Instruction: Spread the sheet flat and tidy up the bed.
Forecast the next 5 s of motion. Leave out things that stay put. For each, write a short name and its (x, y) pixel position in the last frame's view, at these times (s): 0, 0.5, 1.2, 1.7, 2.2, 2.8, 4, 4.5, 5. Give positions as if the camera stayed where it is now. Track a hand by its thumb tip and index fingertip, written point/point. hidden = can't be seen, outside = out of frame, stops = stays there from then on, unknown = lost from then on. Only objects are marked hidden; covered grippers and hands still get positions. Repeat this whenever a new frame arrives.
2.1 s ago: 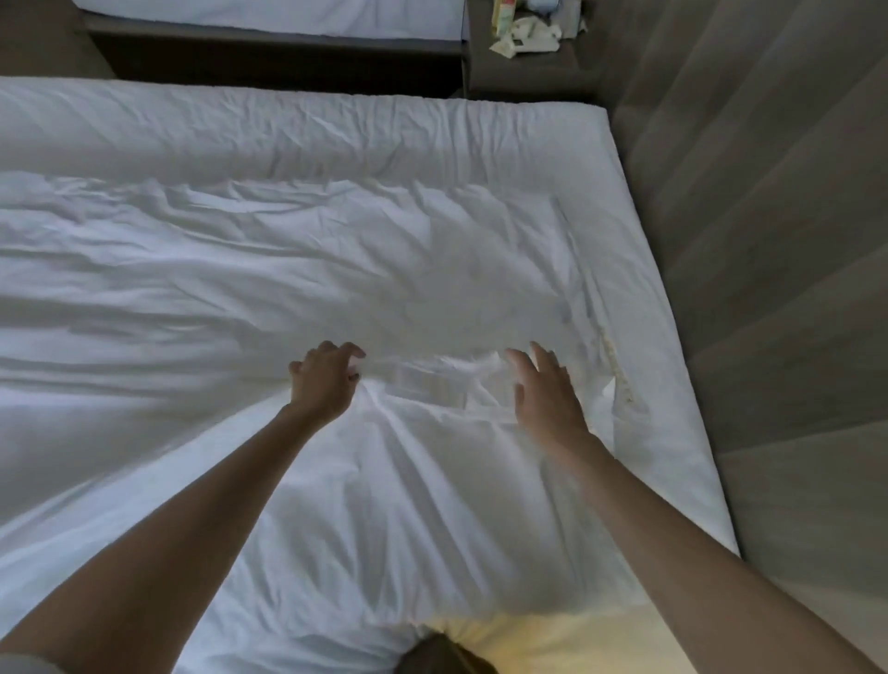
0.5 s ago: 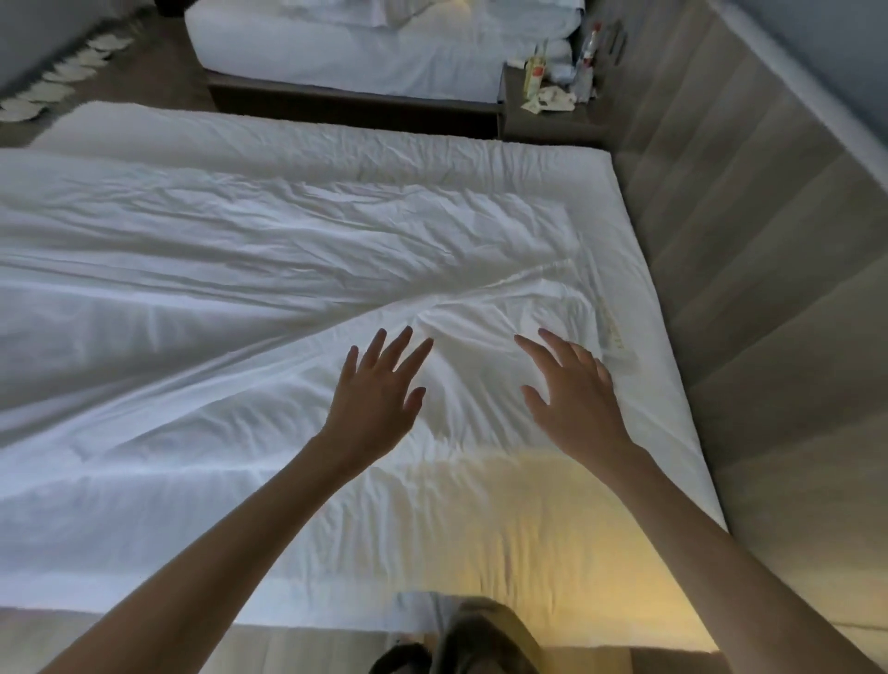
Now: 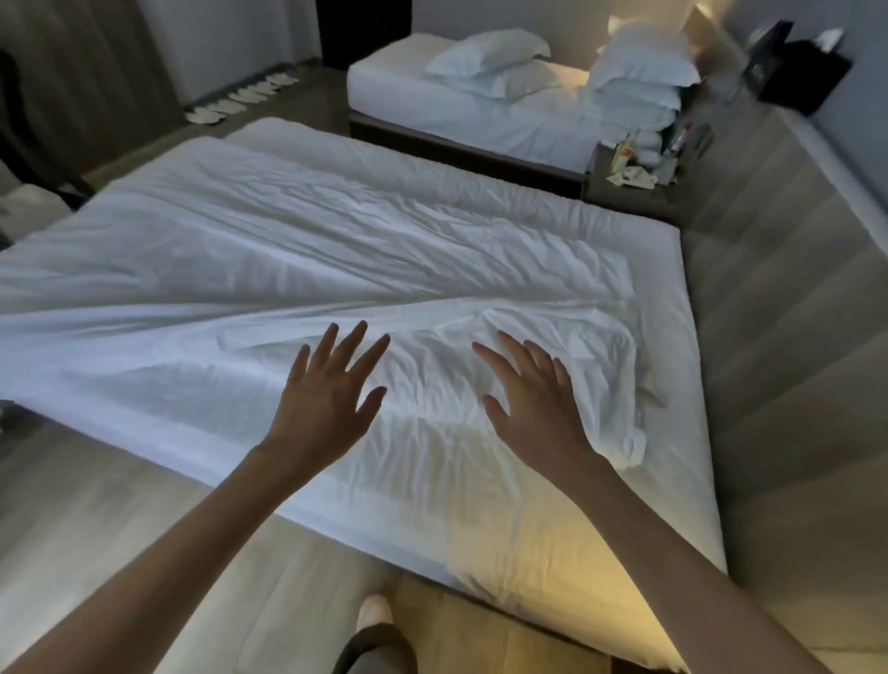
white sheet: (305, 292) (305, 292) (305, 292) (305, 292) (305, 292) (305, 292) (305, 292) (116, 283) (57, 233)
left hand: (379, 392)/(381, 339) (127, 376)/(113, 315) outside outside outside outside outside (7, 315)/(2, 331) outside
right hand: (485, 393)/(478, 341) (255, 374)/(232, 327) outside outside outside outside outside outside outside

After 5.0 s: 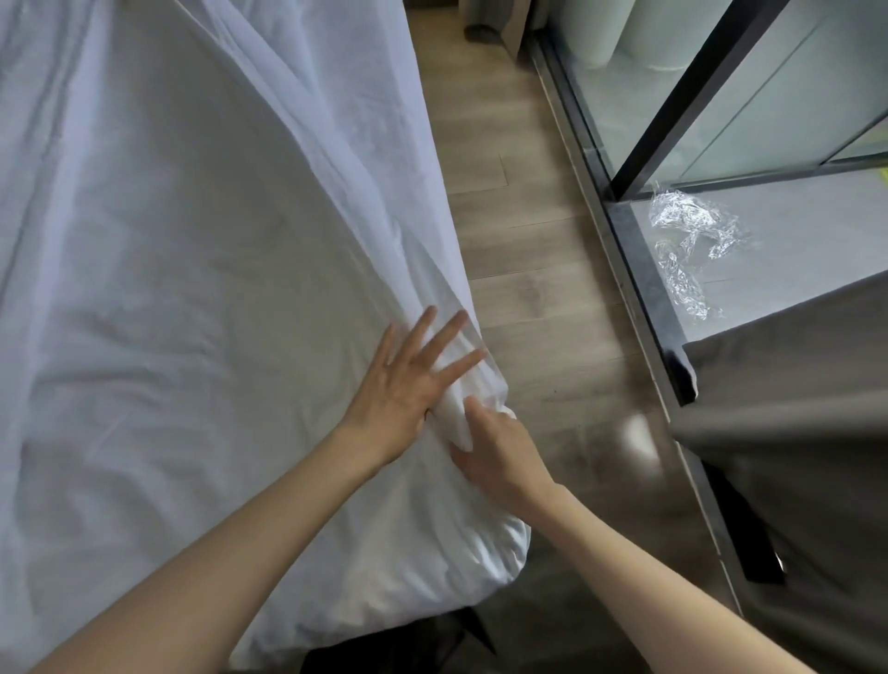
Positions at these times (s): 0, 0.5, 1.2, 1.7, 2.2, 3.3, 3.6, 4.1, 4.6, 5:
white sheet: (194, 278) (193, 275) (191, 235) (112, 192) (83, 194) (206, 356) (206, 356) (206, 356) (228, 402) (216, 442)
left hand: (409, 391)/(478, 336) (336, 432)/(371, 423) (346, 471)/(401, 426) (81, 570)/(108, 573) outside outside outside (211, 654)/(246, 627) (216, 641)/(249, 619) outside/(245, 672)
right hand: (454, 437)/(469, 425) (454, 483)/(458, 413) (467, 575)/(476, 556) outside outside outside outside outside outside outside

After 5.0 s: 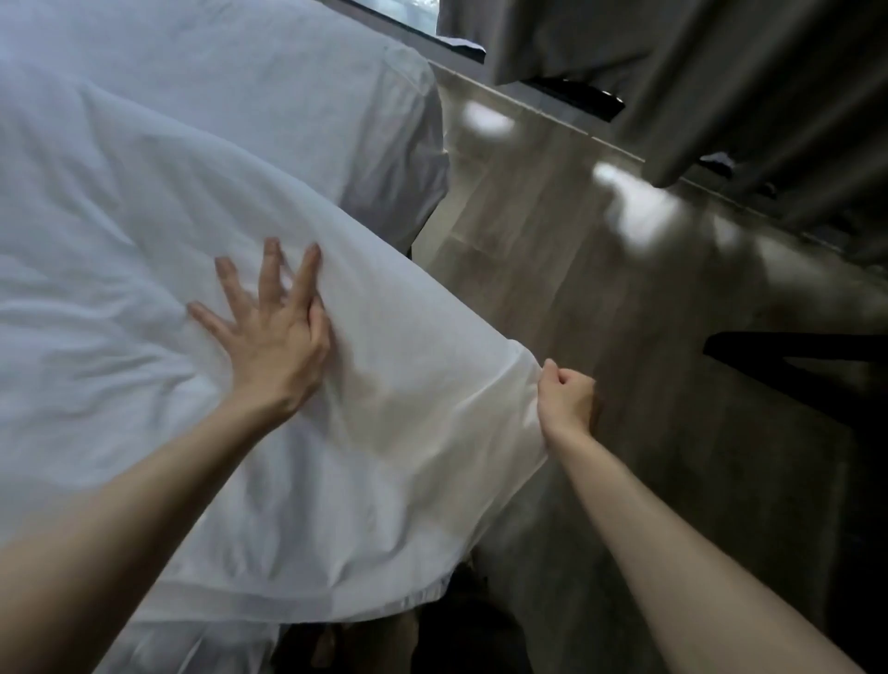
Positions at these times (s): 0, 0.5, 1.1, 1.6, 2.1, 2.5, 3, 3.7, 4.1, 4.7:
white sheet: (153, 333) (170, 332) (200, 339) outside stops
left hand: (315, 301)/(312, 243) (432, 358)/(443, 303) (413, 379)/(430, 321) (188, 394)/(150, 320) (166, 476)/(128, 411) outside unknown
right hand: (551, 365)/(538, 392) (506, 371)/(550, 421) (580, 433)/(583, 434) (283, 365)/(240, 291) (283, 428)/(246, 380) (75, 482)/outside unknown

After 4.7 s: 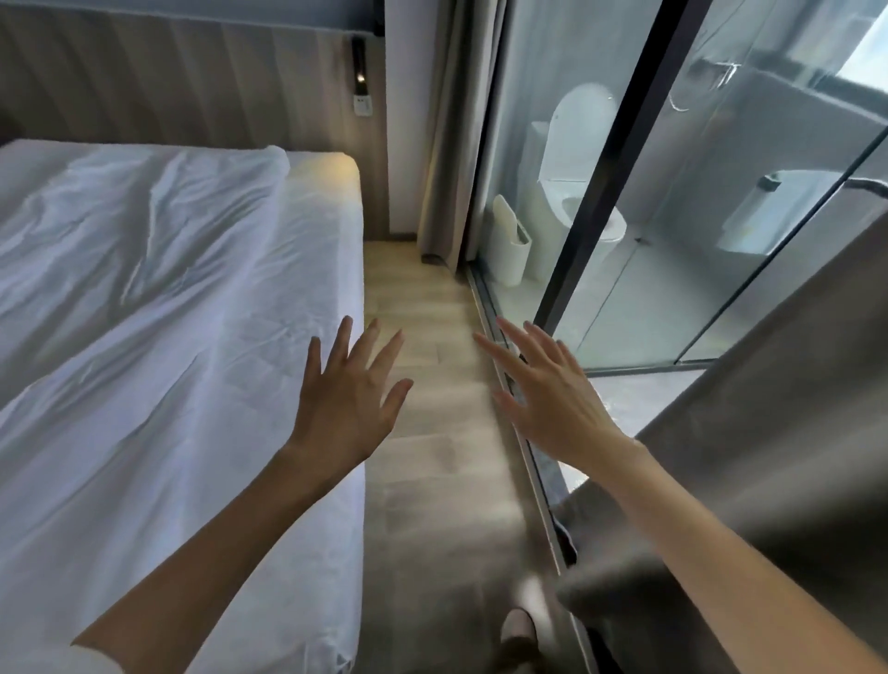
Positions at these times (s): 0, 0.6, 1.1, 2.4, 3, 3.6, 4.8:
white sheet: (90, 333) (90, 333) (90, 333) (90, 333) (90, 333) (149, 316) (149, 245)
left hand: (408, 375)/(399, 324) (390, 251)/(357, 236) (314, 152)/(294, 139) (219, 149)/(199, 150) (188, 218)/(158, 220) (167, 248)/(162, 252) (193, 178)/(176, 180)
right hand: (494, 387)/(478, 327) (438, 234)/(415, 197) (358, 130)/(341, 103) (241, 105)/(222, 99) (184, 173)/(162, 174) (186, 205)/(178, 208) (213, 169)/(217, 169)

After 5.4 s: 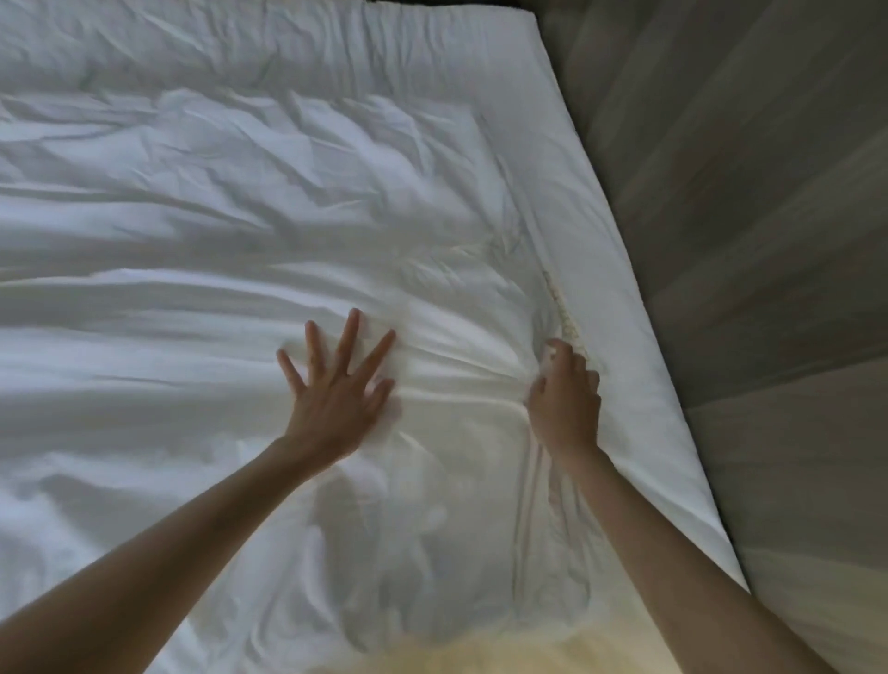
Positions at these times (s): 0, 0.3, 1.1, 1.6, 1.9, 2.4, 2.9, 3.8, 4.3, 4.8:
white sheet: (236, 306) (286, 297) (299, 295) (313, 289) (301, 300) (100, 336) outside outside outside outside
left hand: (396, 380)/(387, 329) (423, 372)/(424, 332) (420, 375)/(419, 340) (422, 375)/(418, 341) (421, 366)/(425, 327) (314, 385)/(307, 322) outside outside outside outside
right hand: (541, 376)/(546, 347) (469, 338)/(533, 283) (486, 334)/(541, 297) (484, 317)/(551, 269) (462, 308)/(512, 287) (359, 313)/(420, 227) outside outside outside outside

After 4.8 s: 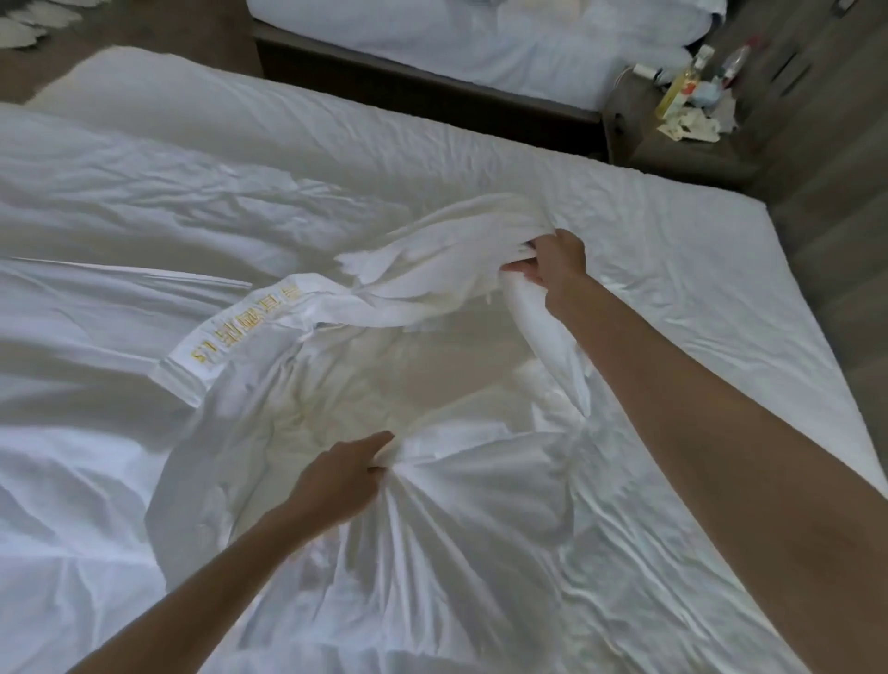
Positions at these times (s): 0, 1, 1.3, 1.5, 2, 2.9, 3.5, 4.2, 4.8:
white sheet: (277, 347) (159, 312) (156, 315) (145, 325) (105, 386) (175, 367) (169, 376) (182, 372) (113, 393)
left hand: (377, 456)/(396, 430) (221, 402)/(223, 415) (201, 427)/(194, 432) (207, 489)/(168, 481) (68, 580)/(120, 568) (258, 497)/(217, 472) (163, 508)/(157, 496) (140, 523)/(138, 542) (65, 595)/(81, 591)
right hand: (534, 250)/(519, 239) (303, 363)/(324, 352) (362, 413)/(364, 385) (378, 495)/(384, 452) (381, 669)/(413, 551) (489, 626)/(455, 544) (483, 648)/(513, 562) (309, 578)/(313, 560) (331, 544)/(334, 540)

